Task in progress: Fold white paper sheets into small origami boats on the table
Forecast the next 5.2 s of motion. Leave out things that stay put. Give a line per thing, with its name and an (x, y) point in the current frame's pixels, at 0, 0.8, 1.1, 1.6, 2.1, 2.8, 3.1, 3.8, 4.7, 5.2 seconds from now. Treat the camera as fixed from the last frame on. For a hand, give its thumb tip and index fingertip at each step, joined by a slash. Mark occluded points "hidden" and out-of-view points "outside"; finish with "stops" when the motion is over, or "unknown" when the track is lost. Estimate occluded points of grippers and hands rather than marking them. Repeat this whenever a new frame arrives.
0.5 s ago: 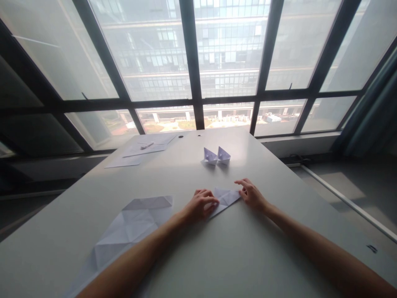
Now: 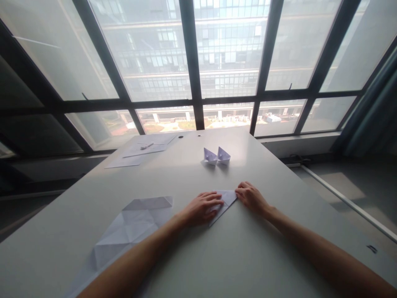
right hand: (237, 193)/(237, 199) (230, 203)/(225, 191) (231, 201)/(226, 191) (231, 200)/(228, 187) (232, 195)/(236, 181) (230, 198)/(229, 186) (231, 200)/(228, 188) (232, 200)/(228, 188) (232, 200)/(229, 189) (232, 199)/(230, 191)

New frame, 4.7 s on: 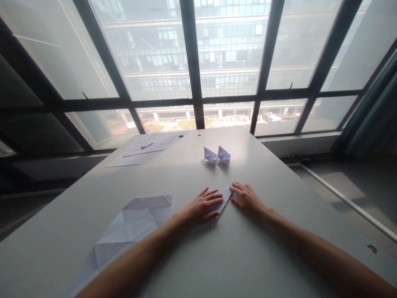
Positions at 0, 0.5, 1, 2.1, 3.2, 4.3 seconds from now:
left hand: (219, 216)/(226, 201) (214, 200)/(213, 195) (217, 212)/(215, 196) (213, 201)/(215, 184) (215, 201)/(216, 189) (216, 208)/(221, 206)
right hand: (232, 199)/(229, 188) (232, 199)/(230, 191) (233, 198)/(230, 190) (238, 188)/(233, 182) (236, 191)/(231, 187) (229, 219)/(222, 219)

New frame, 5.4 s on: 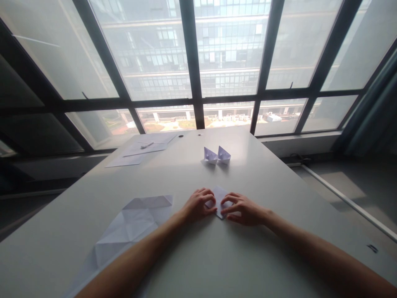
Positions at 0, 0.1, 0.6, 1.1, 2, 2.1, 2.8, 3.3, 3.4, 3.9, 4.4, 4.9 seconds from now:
left hand: (216, 209)/(215, 206) (217, 210)/(217, 207) (219, 215)/(220, 209) (218, 212)/(220, 208) (217, 208)/(220, 207) (217, 208)/(219, 206) (216, 205)/(217, 205) (212, 202)/(216, 198) (212, 202)/(217, 194) (214, 206)/(220, 197) (215, 207)/(218, 199) (215, 204)/(217, 203)
right hand: (228, 219)/(221, 217) (228, 219)/(221, 217) (231, 205)/(225, 203) (231, 205)/(226, 206) stops

